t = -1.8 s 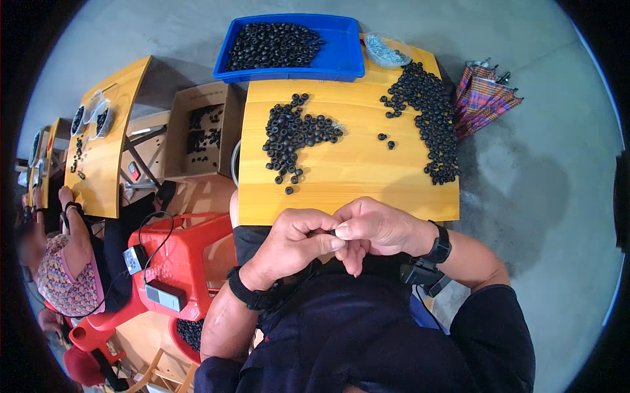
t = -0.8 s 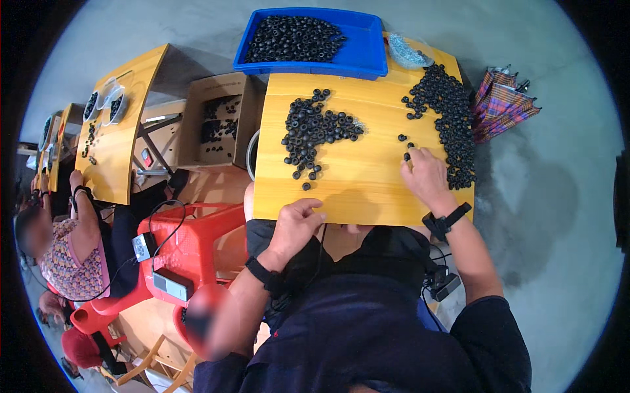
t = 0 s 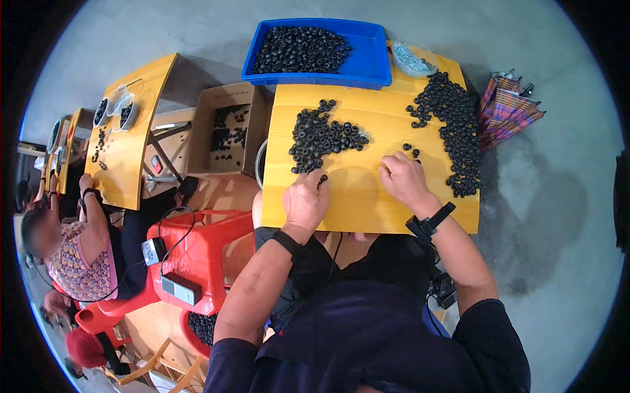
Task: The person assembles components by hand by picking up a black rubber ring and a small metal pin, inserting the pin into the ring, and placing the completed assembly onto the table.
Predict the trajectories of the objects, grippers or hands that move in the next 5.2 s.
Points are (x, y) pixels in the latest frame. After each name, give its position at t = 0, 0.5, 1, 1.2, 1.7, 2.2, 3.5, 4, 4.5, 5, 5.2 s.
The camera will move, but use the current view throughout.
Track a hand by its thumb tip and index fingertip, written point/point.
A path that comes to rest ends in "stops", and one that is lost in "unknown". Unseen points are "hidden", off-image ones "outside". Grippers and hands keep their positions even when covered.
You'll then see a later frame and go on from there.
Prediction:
black rubber ring: hidden hidden hidden hidden hidden hidden hidden (363, 162) (343, 210) (339, 211) (338, 211)
left hand: (325, 183)/(321, 173) (322, 195)/(289, 163) unknown
right hand: (385, 169)/(387, 165) (336, 161)/(341, 132) (330, 190)/(332, 160) (333, 193)/(331, 166) (350, 193)/(348, 173) (372, 162)/(371, 148) (397, 164)/(400, 160) (360, 168)/(362, 164) (348, 201)/(349, 214) (373, 146)/(384, 147) (373, 144)/(382, 144)

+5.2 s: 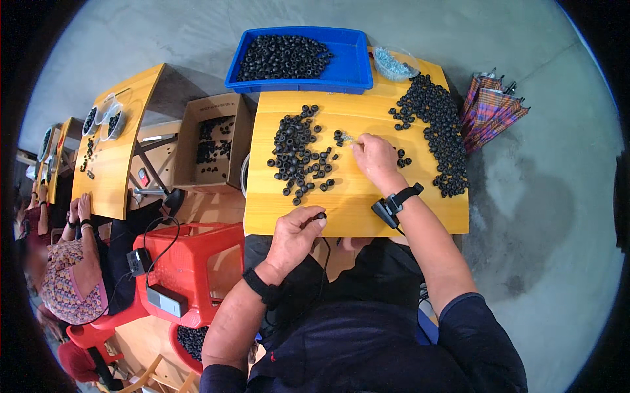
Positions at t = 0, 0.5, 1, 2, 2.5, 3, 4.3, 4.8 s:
black rubber ring: (322, 216) (324, 210) (327, 215) (327, 214) (327, 202) (335, 200) (331, 210) (329, 207)
small metal pin: (354, 142) (353, 176) (329, 216) (328, 213) (328, 201) (336, 199) hidden hidden
small black rubber ring: hidden (335, 157) (335, 157) (334, 157) (344, 173) (348, 187) (335, 207) (330, 205)
left hand: (323, 222)/(323, 212) (325, 218)/(326, 205) (329, 222)/(333, 210) (325, 219)/(332, 209) (326, 210)/(331, 196) (333, 207)/(338, 195) (334, 217)/(336, 204) (334, 212)/(336, 205)
right hand: (356, 148)/(365, 148) (358, 174)/(356, 175) (340, 216)/(333, 210) (338, 162)/(338, 159) (353, 170)/(345, 167) (354, 186)/(345, 183) (341, 204)/(336, 206) (338, 201)/(335, 205)

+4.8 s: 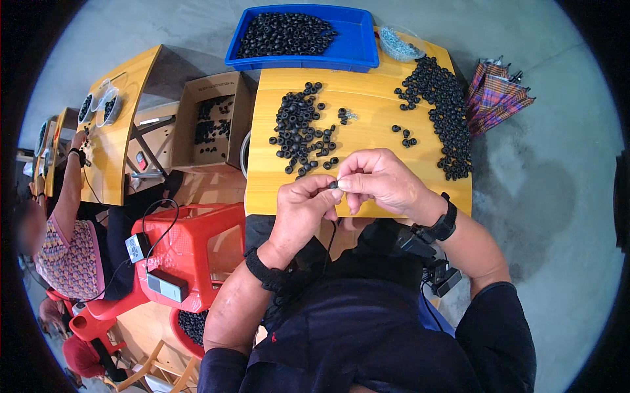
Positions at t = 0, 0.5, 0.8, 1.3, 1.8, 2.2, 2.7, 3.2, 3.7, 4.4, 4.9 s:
black rubber ring: (334, 186) (337, 197) (340, 199) (347, 203) (347, 211) (354, 217) (351, 216) (343, 216) (345, 201) (343, 188) (340, 190)
left hand: (339, 191)/(341, 184) (343, 201)/(345, 198) (346, 202)/(347, 202) (355, 208)/(358, 206) (359, 218)/(361, 215) (364, 223)/(364, 222) (362, 223)/(363, 219) (356, 222)/(357, 222) (350, 207)/(352, 207) (350, 196)/(349, 185) (347, 194)/(347, 191)
right hand: (344, 180)/(341, 184) (345, 189)/(340, 194) (351, 188)/(346, 193) (355, 191)/(353, 219) (355, 204)/(354, 226) (356, 209)/(363, 235) (356, 206)/(361, 235) (348, 210)/(364, 236) (344, 190)/(350, 218) (351, 177)/(343, 180) (353, 180)/(343, 184)

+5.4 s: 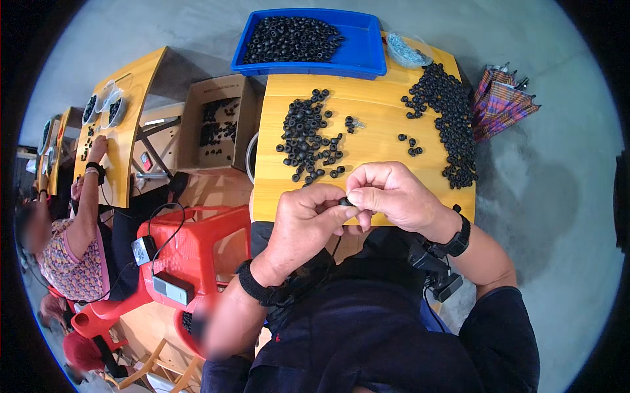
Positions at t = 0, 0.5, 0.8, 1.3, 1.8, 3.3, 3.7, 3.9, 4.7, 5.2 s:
black rubber ring: (345, 201) (343, 207) (345, 207) (347, 218) (345, 220) (337, 216) (348, 222) (351, 224) (341, 201) (341, 200)
left hand: (351, 207)/(352, 204) (350, 211)/(351, 206) (352, 213)/(353, 210) (358, 225)/(357, 219) (355, 227)/(353, 222) (343, 224)/(348, 216) (356, 230)/(357, 222) (356, 232)/(361, 223) (350, 206)/(350, 197) (348, 205)/(348, 195)
right hand: (352, 194)/(352, 200) (354, 198)/(349, 204) (357, 196)/(351, 202) (353, 209)/(354, 235) (350, 211)/(351, 236) (337, 204)/(349, 241) (352, 214)/(363, 248) (356, 220)/(366, 251) (350, 197)/(353, 195) (349, 208)/(347, 199)

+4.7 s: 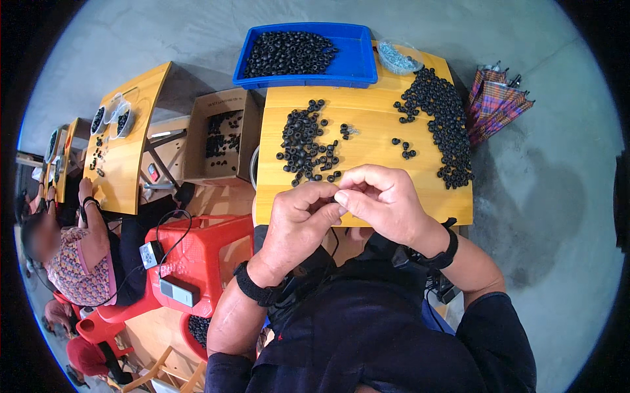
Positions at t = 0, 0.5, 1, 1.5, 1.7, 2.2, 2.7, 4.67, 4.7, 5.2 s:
black rubber ring: (334, 199) (333, 198) (334, 201) (336, 206) (337, 206) (336, 206) (335, 207) (336, 206) (336, 206) (344, 215)
small black rubber ring: hidden hidden (341, 188) (343, 200) (342, 201) (343, 203) (339, 207) (337, 204) (337, 204) hidden
left hand: (343, 205)/(343, 196) (340, 203)/(341, 194) (336, 209)/(340, 196) (337, 212)/(343, 200) (337, 214)/(343, 200) (338, 215)/(342, 201) (337, 213)/(342, 204) (340, 211)/(345, 205) (341, 212)/(345, 206) (351, 219)/(354, 216)
right hand: (341, 195)/(344, 193) (339, 204)/(338, 196) (348, 190)/(339, 188) (353, 197)/(344, 197) (349, 197)/(341, 197) (355, 202)/(346, 196) (350, 209)/(340, 204) (342, 201)/(339, 206) (343, 202)/(340, 206) (351, 201)/(349, 216)

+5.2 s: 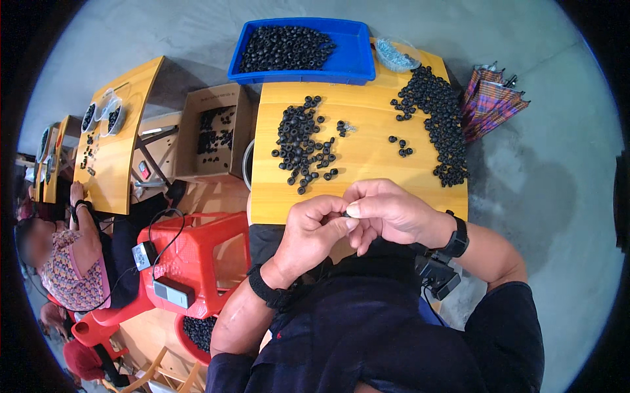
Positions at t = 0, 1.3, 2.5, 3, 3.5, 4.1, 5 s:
black rubber ring: (345, 214) (338, 224) hidden hidden (341, 217) (328, 209) (326, 217)
small black rubber ring: hidden hidden hidden hidden (343, 214) (329, 206) (328, 215)
left hand: (352, 218)/(355, 215) (351, 232)/(351, 229) (351, 244)/(351, 239) (356, 286)/(356, 272) (348, 229)/(350, 208) (333, 220)/(337, 205) (340, 230)/(341, 219)
right hand: (352, 200)/(350, 215) (343, 221)/(354, 244) (340, 230)/(359, 253) (344, 269)/(350, 293) (340, 198)/(342, 235) (325, 186)/(341, 228) (327, 204)/(346, 241)

